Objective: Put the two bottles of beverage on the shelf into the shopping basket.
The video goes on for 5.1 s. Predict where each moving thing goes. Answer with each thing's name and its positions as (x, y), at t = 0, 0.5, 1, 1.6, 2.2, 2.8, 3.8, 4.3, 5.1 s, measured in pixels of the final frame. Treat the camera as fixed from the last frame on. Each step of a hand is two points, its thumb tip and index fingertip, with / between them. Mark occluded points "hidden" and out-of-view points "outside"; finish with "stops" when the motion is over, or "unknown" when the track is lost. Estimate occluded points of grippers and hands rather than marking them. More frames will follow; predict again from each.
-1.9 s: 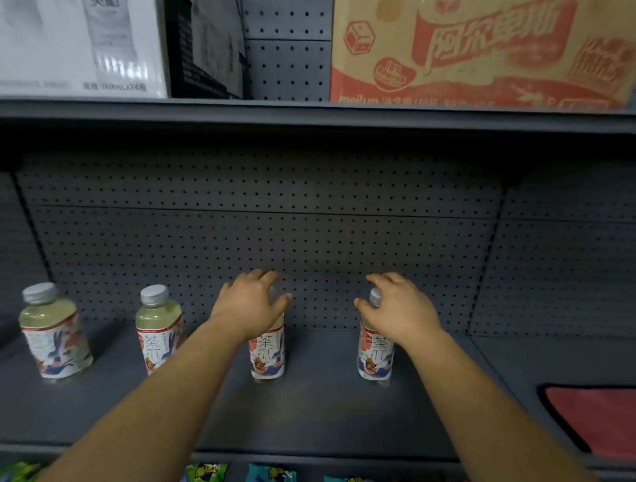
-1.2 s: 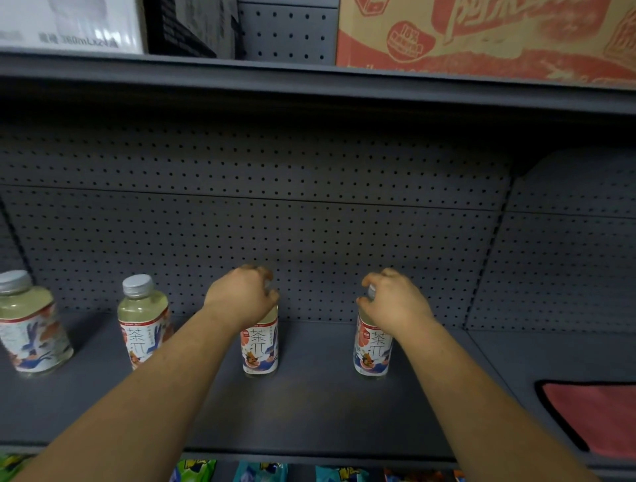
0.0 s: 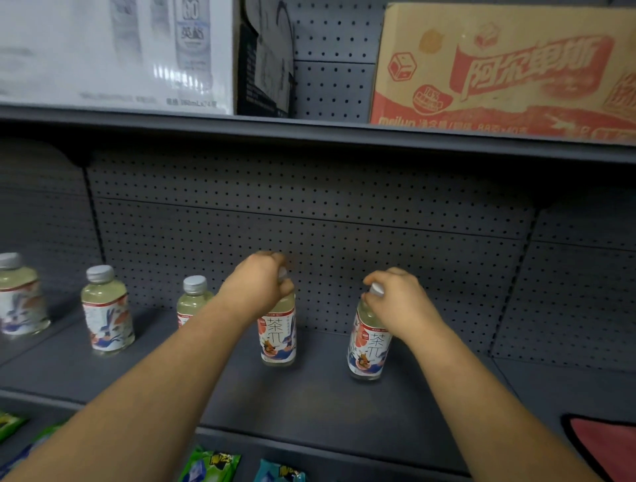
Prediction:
tea bottle with white cap: (277, 323) (125, 385) outside outside hidden hidden hidden hidden hidden
tea bottle with white cap: (369, 336) (256, 378) outside outside outside outside outside outside outside
left hand: (288, 276)/(282, 266) (149, 310)/(147, 291) outside outside unknown
right hand: (367, 289)/(365, 278) (256, 308)/(254, 294) outside outside outside outside outside outside outside

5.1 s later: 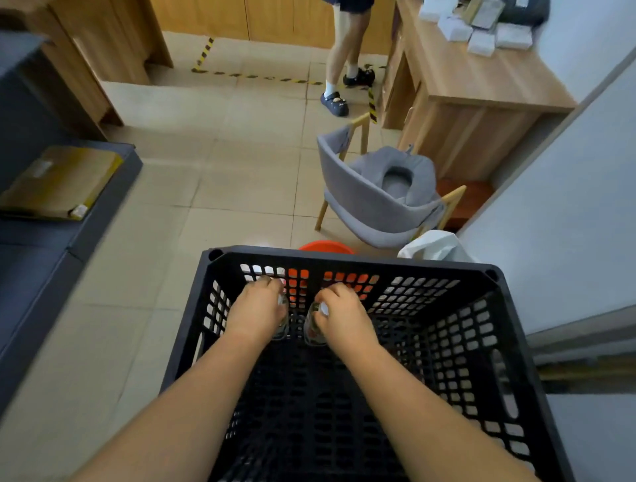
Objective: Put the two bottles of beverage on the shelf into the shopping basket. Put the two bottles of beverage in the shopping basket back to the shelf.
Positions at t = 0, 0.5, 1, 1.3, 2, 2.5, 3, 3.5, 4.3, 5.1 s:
tea bottle with white cap: (317, 324) (306, 315) (313, 317) (314, 328) stops
left hand: (284, 299)/(280, 286) (288, 296)/(282, 280) (280, 299)/(277, 275) (305, 292)/(293, 265) outside unknown
right hand: (316, 310)/(316, 297) (304, 306)/(305, 290) (319, 308)/(319, 280) (350, 293)/(357, 261) outside unknown

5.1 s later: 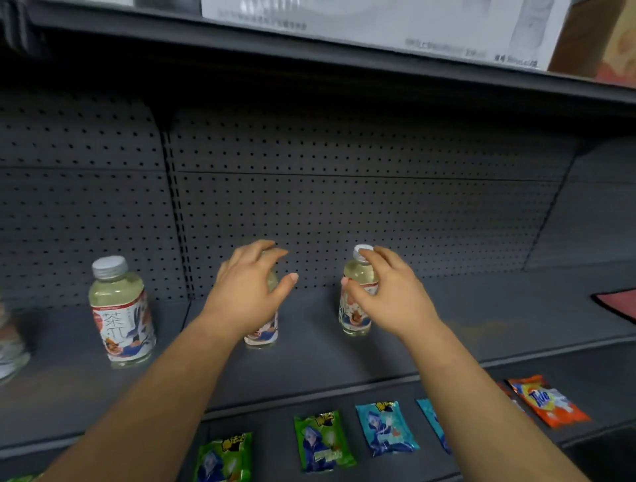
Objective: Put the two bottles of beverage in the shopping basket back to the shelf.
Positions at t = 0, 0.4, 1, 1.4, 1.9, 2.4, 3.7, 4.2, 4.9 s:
tea bottle with white cap: (262, 313) (262, 313) (260, 307) (261, 304) (244, 335) outside hidden hidden hidden
tea bottle with white cap: (357, 292) (357, 292) (358, 294) (357, 291) (350, 315) (232, 455) hidden hidden hidden
left hand: (294, 270)/(286, 247) (291, 261)/(276, 241) (272, 263)/(265, 247) (272, 262)/(266, 247) (251, 281)/(239, 263) outside unknown
right hand: (346, 278)/(362, 249) (348, 260)/(354, 232) (350, 259)/(348, 244) (352, 254)/(351, 237) (342, 270)/(337, 247) (199, 396)/(186, 352) unknown

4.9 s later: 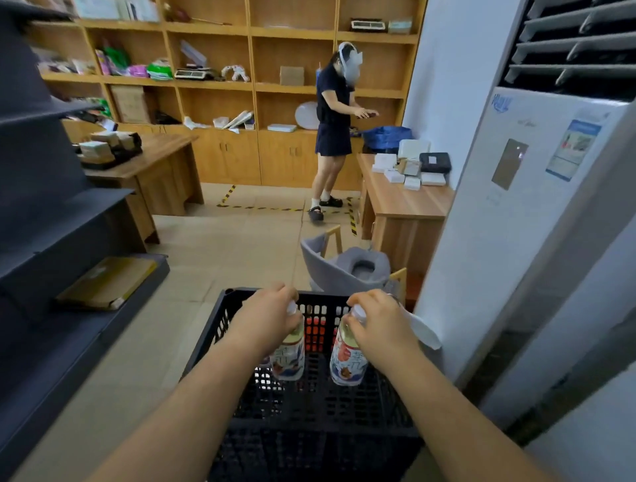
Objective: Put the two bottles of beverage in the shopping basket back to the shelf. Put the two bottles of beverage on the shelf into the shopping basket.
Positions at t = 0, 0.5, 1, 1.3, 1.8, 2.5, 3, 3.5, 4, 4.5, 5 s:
tea bottle with white cap: (287, 346) (311, 346) (318, 345) (316, 343) (316, 338) (308, 341) stops
tea bottle with white cap: (349, 349) (346, 347) (335, 351) (331, 349) (333, 341) stops
left hand: (303, 306)/(298, 294) (319, 318)/(316, 312) (319, 332)/(318, 323) (316, 329)/(317, 322) (319, 325)/(318, 316) (303, 291)/(306, 281) (460, 396)/(475, 361) unknown
right hand: (348, 311)/(348, 301) (342, 319)/(343, 311) (336, 333)/(336, 327) (330, 332)/(331, 324) (331, 328)/(334, 312) (314, 306)/(336, 287) (492, 449)/(562, 420) unknown

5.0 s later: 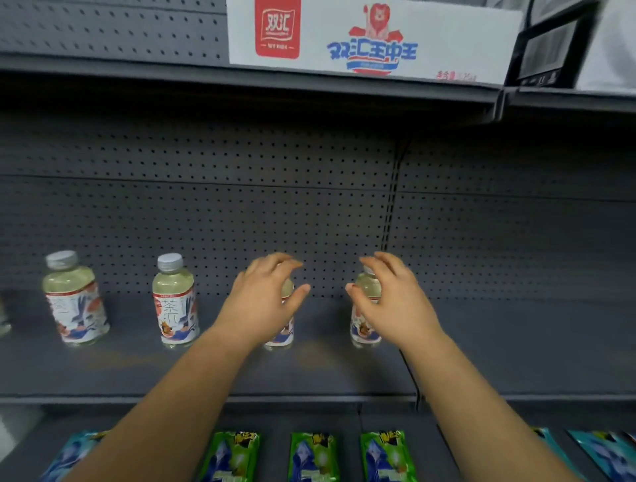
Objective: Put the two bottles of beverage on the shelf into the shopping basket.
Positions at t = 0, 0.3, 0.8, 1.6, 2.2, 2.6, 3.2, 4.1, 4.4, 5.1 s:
tea bottle with white cap: (281, 313) (281, 313) (277, 309) (271, 310) outside hidden hidden hidden hidden hidden
tea bottle with white cap: (365, 310) (365, 310) (367, 306) (348, 305) (213, 460) outside hidden hidden hidden hidden
left hand: (306, 285)/(300, 264) (293, 272)/(284, 253) (288, 268)/(284, 255) (278, 264)/(274, 248) (10, 462)/outside unknown
right hand: (349, 281)/(361, 254) (351, 273)/(362, 249) (362, 269)/(363, 252) (347, 266)/(342, 250) (188, 380)/(177, 350) outside unknown

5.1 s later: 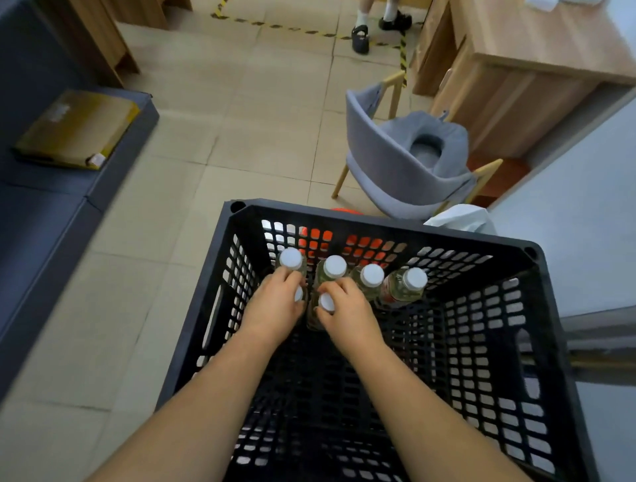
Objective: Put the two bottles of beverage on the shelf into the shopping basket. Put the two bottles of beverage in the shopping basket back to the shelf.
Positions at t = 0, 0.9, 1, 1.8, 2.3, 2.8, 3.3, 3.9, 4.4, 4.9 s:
tea bottle with white cap: (297, 303) (289, 344) (289, 344) hidden hidden hidden hidden hidden hidden hidden
tea bottle with white cap: (321, 310) (329, 348) (329, 348) hidden hidden hidden hidden hidden hidden hidden
left hand: (301, 298)/(301, 284) (325, 278)/(316, 235) (357, 274)/(347, 222) unknown
right hand: (319, 309)/(319, 289) (377, 280)/(397, 233) (401, 287)/(421, 234) unknown

